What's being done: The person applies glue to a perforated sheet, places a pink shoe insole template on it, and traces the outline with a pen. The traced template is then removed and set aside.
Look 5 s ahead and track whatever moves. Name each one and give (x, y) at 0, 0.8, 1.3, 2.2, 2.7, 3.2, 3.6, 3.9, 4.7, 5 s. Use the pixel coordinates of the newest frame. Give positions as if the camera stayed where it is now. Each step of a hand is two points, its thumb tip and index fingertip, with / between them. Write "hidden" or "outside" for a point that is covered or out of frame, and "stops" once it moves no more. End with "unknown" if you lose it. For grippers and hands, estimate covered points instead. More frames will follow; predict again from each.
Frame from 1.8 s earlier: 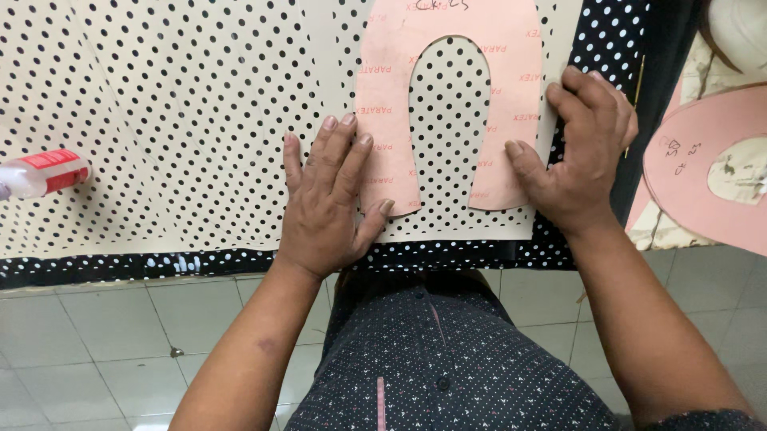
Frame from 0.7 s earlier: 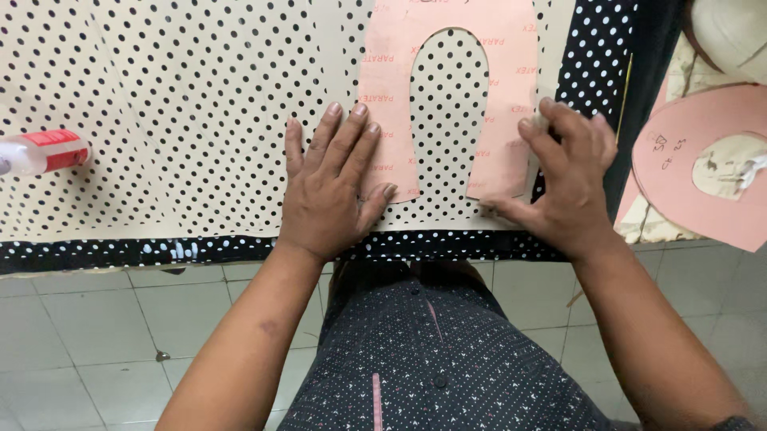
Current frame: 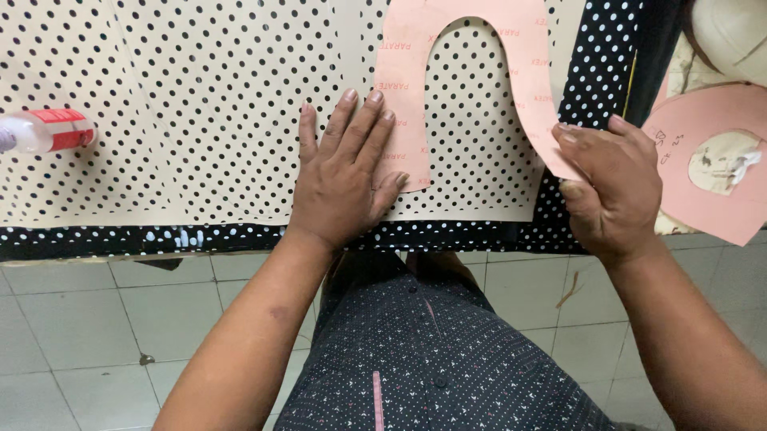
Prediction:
pink U-shaped shoe template marked 37: (467, 8) (517, 50) (480, 8) (468, 5) outside stops
thin gold pen: (630, 84) (630, 84) (639, 78) (541, 133) hidden hidden hidden hidden hidden hidden
left hand: (403, 174)/(386, 114) (396, 164)/(385, 113) (403, 150)/(397, 130) (382, 144)/(395, 118) (492, 138)/(424, 75) (511, 142)/(462, 60) (448, 117)/(424, 77) (436, 110)/(427, 81) (433, 111)/(419, 84) (430, 113)/(417, 81)
right hand: (562, 176)/(561, 149) (557, 172)/(560, 146) (634, 106)/(658, 51) (543, 150)/(536, 119) (518, 159)/(525, 115) (547, 114)/(563, 57) (539, 95)/(562, 21) (542, 98)/(554, 33) stops

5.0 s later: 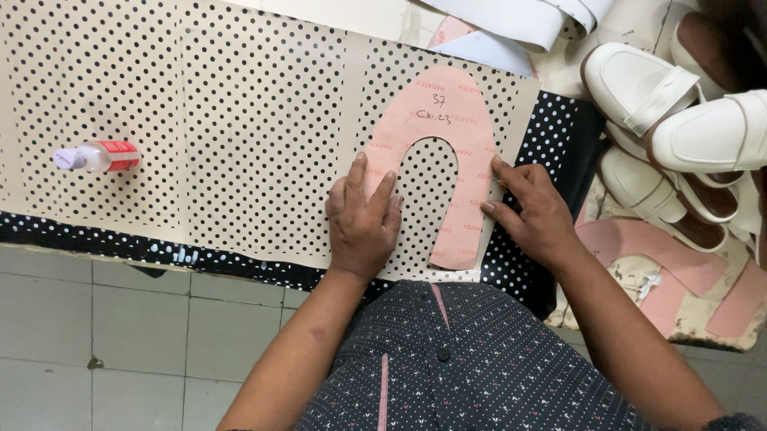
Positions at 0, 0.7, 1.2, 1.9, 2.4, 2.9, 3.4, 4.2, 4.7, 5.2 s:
thin gold pen: hidden hidden hidden hidden hidden hidden hidden hidden (493, 180) (445, 187)
left hand: (396, 201)/(390, 176) (392, 201)/(375, 173) (392, 201)/(371, 173) (374, 201)/(371, 171) (377, 205)/(372, 172) (376, 205)/(370, 170) (373, 205)/(368, 170) (374, 213)/(373, 182) (382, 237)/(373, 188) (462, 256)/(422, 183)
right hand: (487, 209)/(496, 161) (485, 209)/(495, 161) (485, 207)/(494, 161) (487, 210)/(495, 160) (474, 215)/(500, 161) (470, 221)/(500, 157) (468, 220)/(499, 156) (469, 237)/(495, 162) (465, 241)/(494, 162) (476, 236)/(498, 162)

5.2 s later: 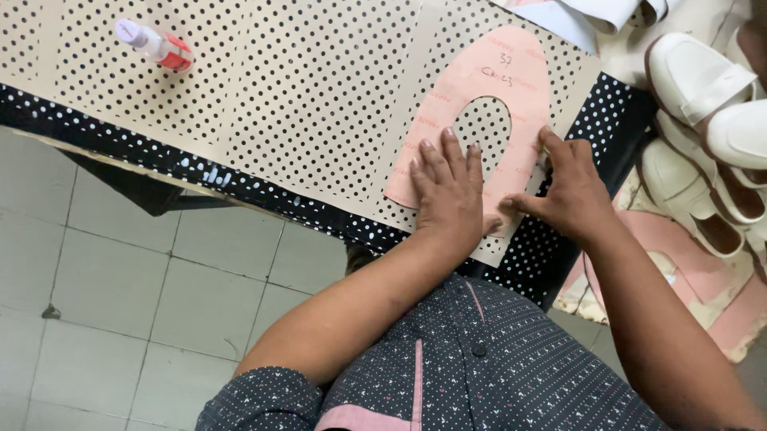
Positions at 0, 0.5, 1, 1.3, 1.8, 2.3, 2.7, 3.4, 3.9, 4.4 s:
pink U-shaped shoe template marked 37: (495, 87) (495, 83) (497, 81) (499, 72) (493, 84) (493, 82) (477, 79) (496, 84) (496, 77) (484, 82)
thin gold pen: (499, 146) (448, 138) (406, 167) (441, 95) (407, 172) (418, 158) (478, 99) (402, 171) (426, 120) (480, 39)
left hand: (497, 223)/(472, 143) (499, 221)/(467, 152) (504, 205)/(485, 154) (497, 219)/(469, 150) (496, 209)/(475, 141) (501, 217)/(476, 153) (497, 220)/(472, 147) (496, 213)/(482, 162) (498, 222)/(483, 149) (496, 216)/(508, 149)
right hand: (511, 207)/(547, 135) (433, 154)/(430, 144) (397, 180)/(395, 173) (439, 117)/(438, 100) (417, 170)/(407, 160) (416, 169)/(415, 156) (466, 107)/(465, 97) (397, 179)/(396, 171) (421, 130)/(418, 124) (469, 38)/(466, 38)

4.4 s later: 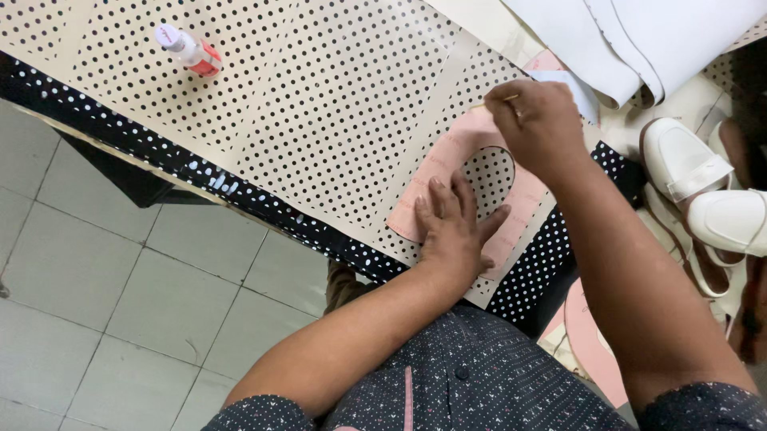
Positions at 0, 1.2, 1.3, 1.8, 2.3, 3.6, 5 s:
pink U-shaped shoe template marked 37: (494, 135) (506, 133) (509, 130) (511, 126) (507, 131) (501, 146) (498, 145)
thin gold pen: (499, 101) (563, 111) (571, 108) (567, 86) (580, 112) (512, 303) (479, 292)
left hand: (489, 261)/(508, 201) (491, 209)/(515, 141) (492, 203)/(522, 129) (518, 198)/(528, 120) (519, 205)/(528, 125) (477, 252)/(516, 167) (458, 252)/(515, 166)
right hand: (488, 98)/(486, 97) (570, 86)/(549, 98) (581, 83)/(558, 95) (557, 77)/(548, 75) (570, 108)/(572, 109) (507, 302)/(505, 298) (469, 289)/(468, 283)

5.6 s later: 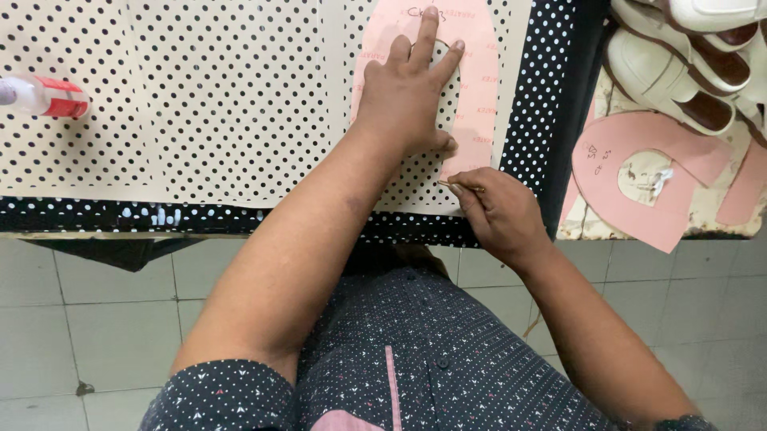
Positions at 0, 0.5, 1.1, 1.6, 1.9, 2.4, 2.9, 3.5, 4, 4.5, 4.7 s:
thin gold pen: (458, 186) (462, 169) (480, 110) (484, 69) (486, 56) (469, 17) (430, 33) (419, 72) (412, 146) (415, 170) (418, 168)
left hand: (442, 156)/(460, 42) (442, 137)/(458, 42) (414, 67)/(449, 29) (403, 48)/outside (406, 44)/outside (406, 44)/outside (409, 32)/outside (398, 48)/(404, 32) (382, 97)/(401, 49) (384, 151)/(404, 58) (382, 164)/(401, 59)
right hand: (455, 189)/(455, 183) (452, 168)/(457, 165) (468, 112)/(472, 108) (472, 70)/(476, 69) (474, 56)/(480, 53) (452, 15)/(457, 12) (420, 36)/(420, 31) (412, 77)/(410, 69) (408, 153)/(409, 147) (417, 175)/(411, 168) (417, 174)/(414, 169)

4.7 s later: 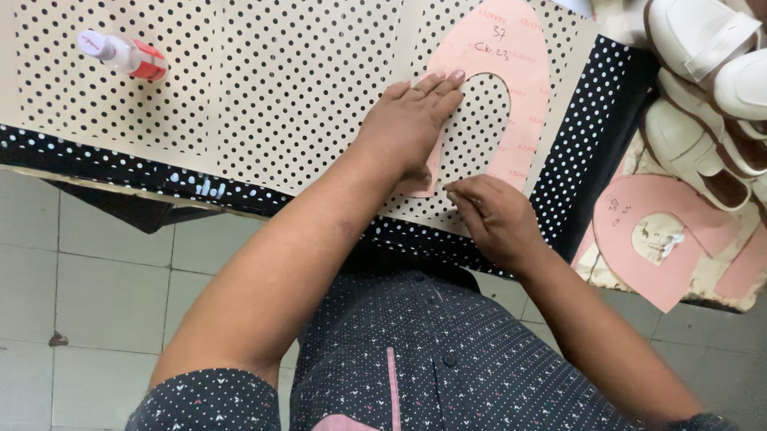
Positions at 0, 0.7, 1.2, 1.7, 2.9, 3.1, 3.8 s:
pink U-shaped shoe template marked 37: (490, 62) (489, 63) (489, 63) (489, 63) (388, 61) (311, 77) (307, 74)
thin gold pen: (455, 192) (452, 203) (427, 204) (417, 202) hidden hidden (549, 219)
left hand: (420, 181)/(459, 89) (420, 179)/(459, 92) (416, 180)/(459, 92) (415, 174)/(462, 92) (328, 164)/(317, 136) (246, 172)/(236, 146) (242, 137)/(226, 122)
right hand: (454, 198)/(451, 192) (450, 211)/(451, 207) (421, 212)/(417, 200) (410, 208)/(408, 198) (540, 222)/(533, 203) (540, 233)/(543, 215) (545, 216)/(552, 203)

